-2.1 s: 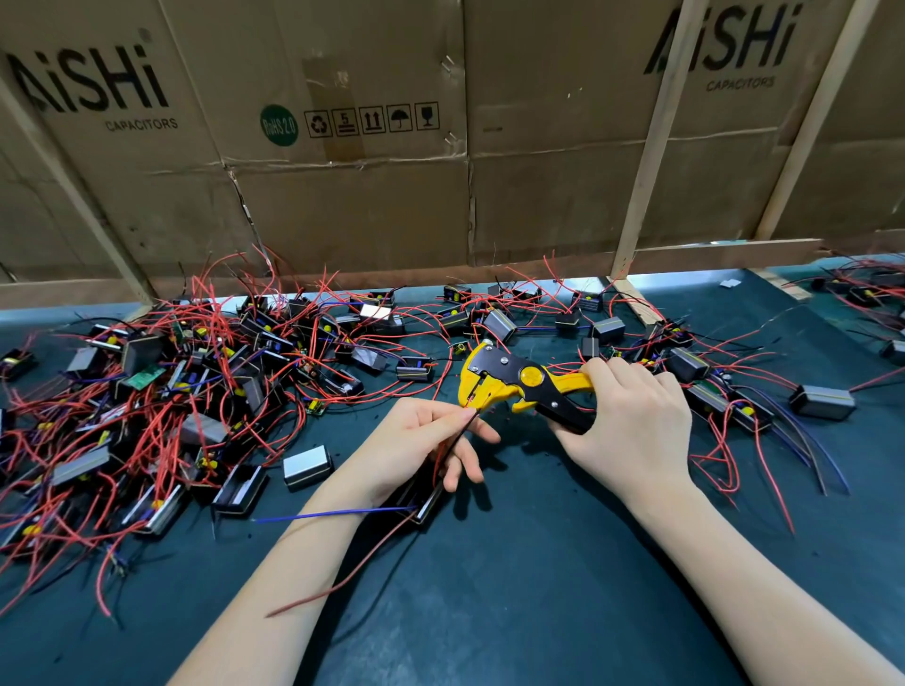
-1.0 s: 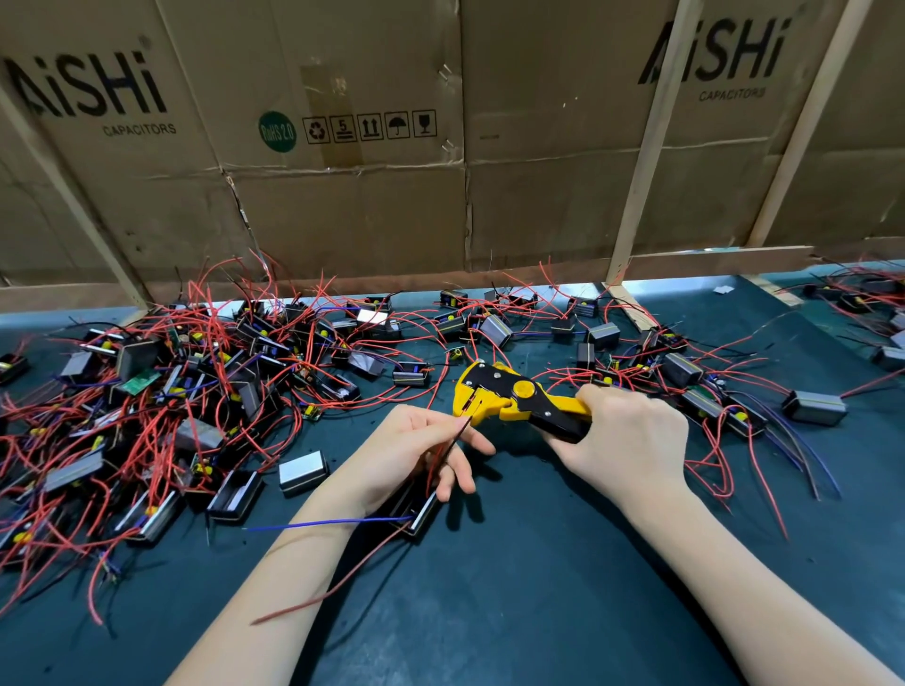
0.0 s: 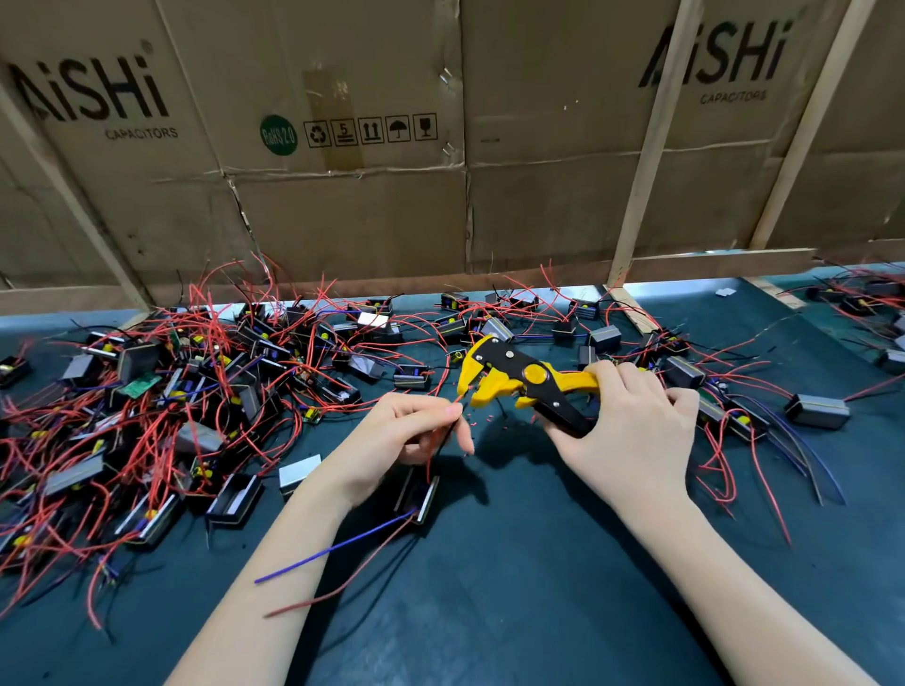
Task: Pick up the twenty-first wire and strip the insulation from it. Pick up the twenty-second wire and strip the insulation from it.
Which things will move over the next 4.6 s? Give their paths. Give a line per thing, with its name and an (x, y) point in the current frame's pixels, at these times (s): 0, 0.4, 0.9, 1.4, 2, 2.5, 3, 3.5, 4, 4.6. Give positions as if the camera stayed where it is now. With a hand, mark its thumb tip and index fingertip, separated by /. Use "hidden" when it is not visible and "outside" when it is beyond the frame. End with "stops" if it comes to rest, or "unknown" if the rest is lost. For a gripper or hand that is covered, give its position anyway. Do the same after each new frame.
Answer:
yellow and black wire stripper: (533, 379) (535, 388) (689, 307) (616, 333) (631, 341) (630, 343) (618, 343) (596, 350) (554, 380) (533, 394)
black module with red and blue wires: (419, 499) (418, 533) (625, 402) hidden hidden hidden hidden hidden hidden hidden
black module with red and blue wires: (412, 379) (412, 379) (412, 379) (412, 379) (412, 379) (412, 379) (417, 395) (460, 455) (439, 469) (445, 472)
left hand: (461, 406)/(470, 448) (489, 445)/(485, 485) (494, 446)/(502, 371) (301, 372)/(290, 341) (338, 392)/(337, 375) (390, 395)/(392, 343) (427, 415)/(421, 392) (477, 415)/(482, 433) (462, 428)/(466, 432) (460, 421)/(463, 432)
right hand: (544, 411)/(594, 386) (547, 412)/(596, 384) (649, 335)/(690, 339) (574, 374)/(577, 376) (602, 360)/(578, 382) (599, 361)/(574, 383) (588, 367)/(569, 386) (565, 381)/(562, 397) (560, 424)/(593, 379) (554, 435)/(586, 397)

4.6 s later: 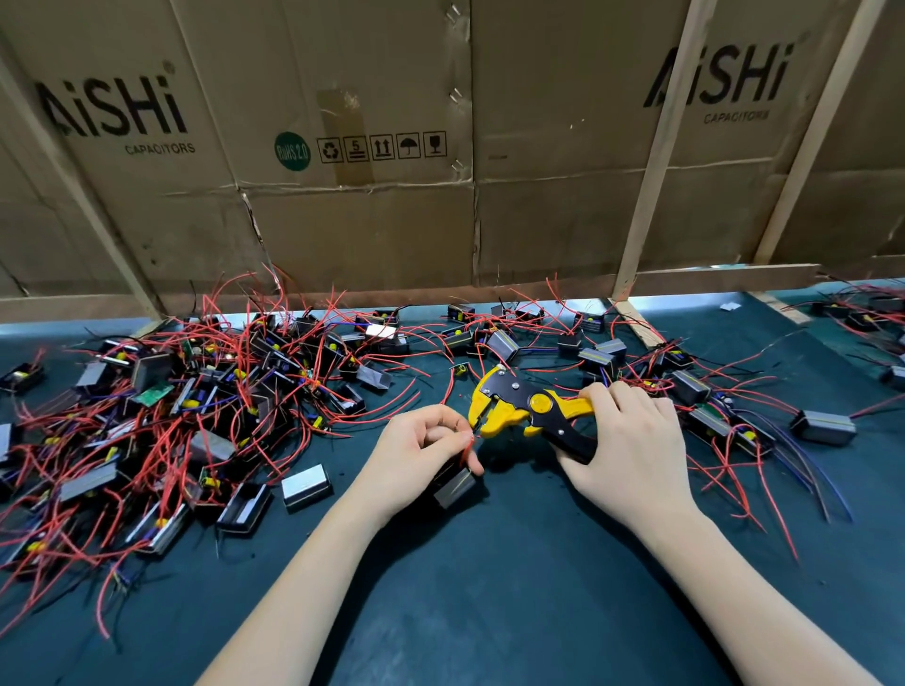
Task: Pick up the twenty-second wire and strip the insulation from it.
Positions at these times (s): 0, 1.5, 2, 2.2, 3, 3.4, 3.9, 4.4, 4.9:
yellow and black wire stripper: (539, 407) (562, 395) (578, 377) (575, 377) (539, 414) stops
left hand: (467, 433)/(470, 444) (458, 433)/(462, 433) (474, 464)/(479, 460) (493, 494)/(497, 475) (473, 442)/(485, 456) (468, 456)/(471, 463) (467, 454)/(475, 471) (467, 446)/(478, 464) (470, 443)/(481, 462)
right hand: (560, 448)/(592, 411) (568, 428)/(615, 417) (585, 414)/(631, 384) (584, 413)/(623, 380) (555, 451)/(590, 413) (552, 461)/(584, 423) (557, 461)/(589, 433) stops

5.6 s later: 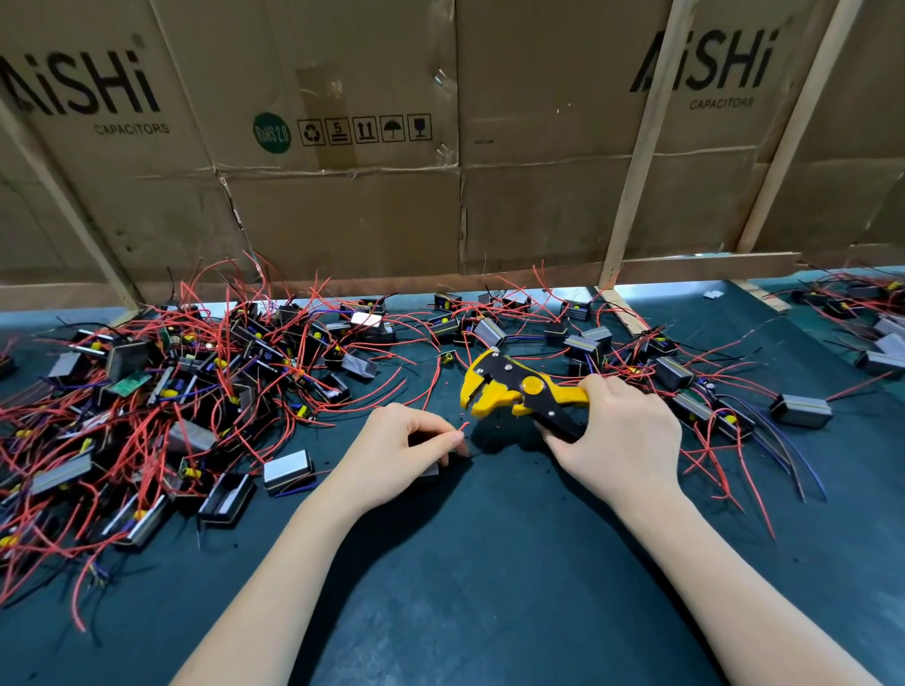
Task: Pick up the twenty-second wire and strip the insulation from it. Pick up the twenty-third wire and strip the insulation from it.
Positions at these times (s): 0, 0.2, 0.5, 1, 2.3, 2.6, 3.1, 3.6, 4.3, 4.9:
yellow and black wire stripper: (530, 390) (570, 362) (638, 325) (659, 324) (600, 351) (604, 351) (603, 353) (596, 353) (605, 352) (607, 350)
black module with red and blue wires: (427, 465) (427, 463) (501, 340) (536, 375) stops
left hand: (459, 433)/(468, 454) (449, 423)/(458, 432) (513, 431)/(539, 369) (363, 379)/(372, 349) (341, 406)/(344, 385) (287, 421)/(298, 396) (293, 410)/(302, 396) (242, 388)/(224, 362) (256, 361)/(255, 368) (458, 437)/(454, 433)
right hand: (540, 425)/(589, 412) (564, 389)/(613, 381) (610, 352)/(647, 357) (609, 348)/(622, 363) (573, 374)/(563, 388) (577, 368)/(563, 386) (576, 368)/(561, 385) (571, 372)/(558, 389) (579, 364)/(561, 388) (580, 363)/(563, 388)

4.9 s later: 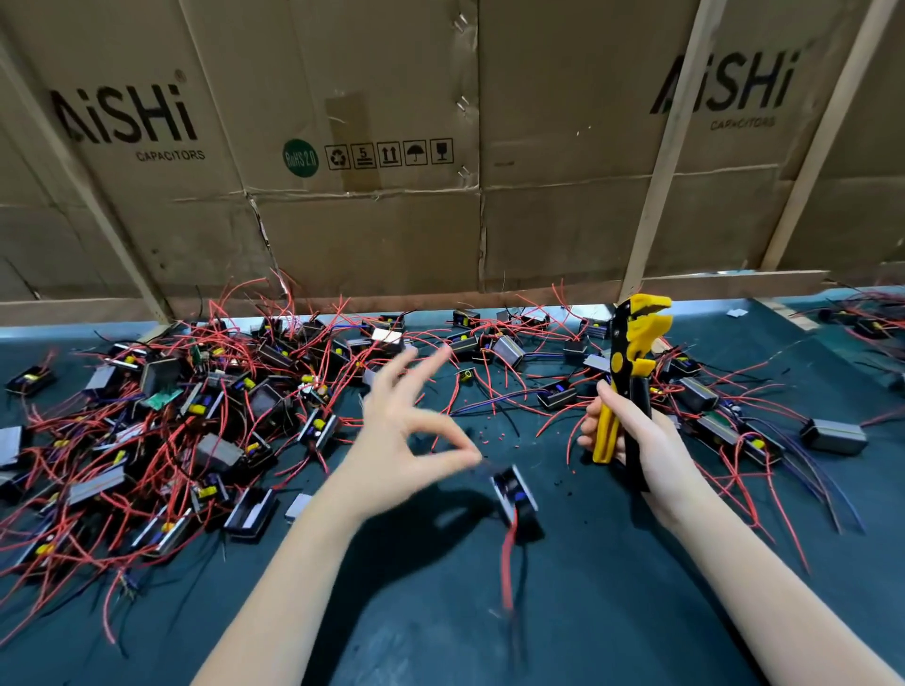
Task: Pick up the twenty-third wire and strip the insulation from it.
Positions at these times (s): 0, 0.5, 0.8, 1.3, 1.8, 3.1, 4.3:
yellow and black wire stripper: (629, 372) (631, 372) (628, 373) (603, 378) (576, 395) (546, 420) (559, 415)
black module with red and black wires: (515, 495) (535, 516) (469, 518) (467, 540) (447, 537) (450, 541) (466, 547)
left hand: (479, 457)/(474, 453) (531, 511)/(554, 493) (511, 463)/(518, 464) (487, 443)/(493, 458) (482, 420)/(488, 445) (479, 431)/(485, 454) (522, 486)/(508, 471)
right hand: (601, 385)/(584, 409) (601, 386)/(584, 408) (596, 393)/(582, 410) (581, 413)/(612, 414) (571, 431)/(613, 416) (551, 457)/(596, 444) (563, 448)/(611, 422)

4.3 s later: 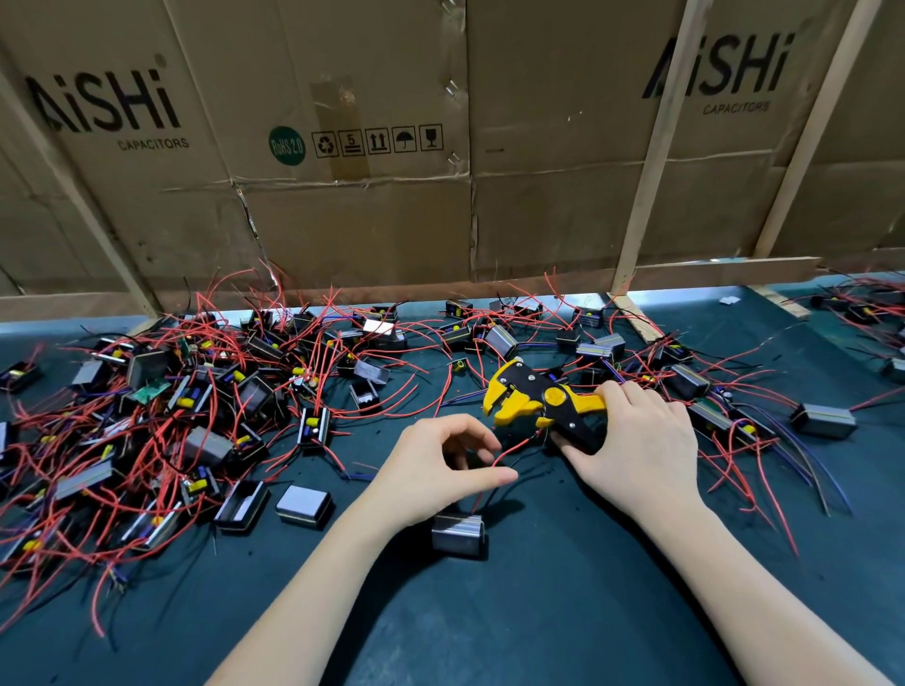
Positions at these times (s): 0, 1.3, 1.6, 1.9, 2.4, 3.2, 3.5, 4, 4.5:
yellow and black wire stripper: (552, 403) (539, 404) (538, 406) (536, 406) (536, 411) (535, 414) (532, 412) (576, 380) (627, 350)
black module with red and black wires: (458, 535) (425, 508) (427, 511) (429, 512) (426, 513) (422, 517) (421, 516) (423, 487) (577, 436)
left hand: (514, 474)/(500, 459) (461, 419)/(468, 431) (464, 419)/(467, 436) (466, 419)/(462, 439) (462, 423)/(463, 439) (455, 431)/(455, 442) (454, 432)/(454, 444) (466, 421)/(465, 433) (530, 476)/(522, 379)
right hand: (556, 436)/(603, 409) (545, 439)/(591, 424) (544, 441)/(590, 421) (542, 442)/(586, 421) (541, 448)/(583, 432) (537, 449)/(575, 433) (534, 438)/(583, 438) (566, 411)/(616, 400) (602, 376)/(647, 379)

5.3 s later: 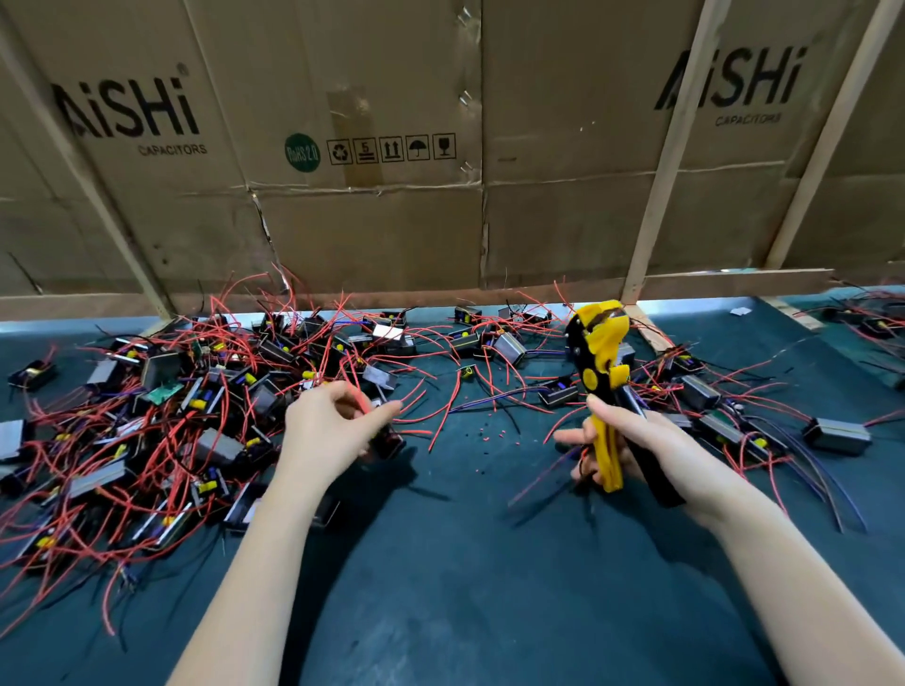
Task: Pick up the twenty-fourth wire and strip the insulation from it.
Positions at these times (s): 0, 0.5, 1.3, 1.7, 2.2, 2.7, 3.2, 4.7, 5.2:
yellow and black wire stripper: (608, 389) (658, 355) (563, 411) (542, 422) stops
black and yellow module with red wires: (382, 438) (412, 463) (440, 482) (447, 484) (447, 483) (448, 484) (446, 488) (448, 482) (453, 479)
left hand: (398, 402)/(370, 420) (448, 443)/(444, 432) (468, 437)/(470, 439) (470, 432)/(455, 430) (470, 432)/(459, 433) (467, 435)/(457, 433) (469, 437)/(459, 435) (475, 436)/(463, 436) (477, 433)/(468, 433)
right hand: (579, 412)/(575, 448) (620, 381)/(629, 390) (552, 444)/(602, 431) (540, 457)/(586, 435) (546, 462)/(589, 446) (548, 462)/(590, 444) (556, 472)/(594, 452) (549, 454)/(589, 433) (547, 458)/(587, 436)

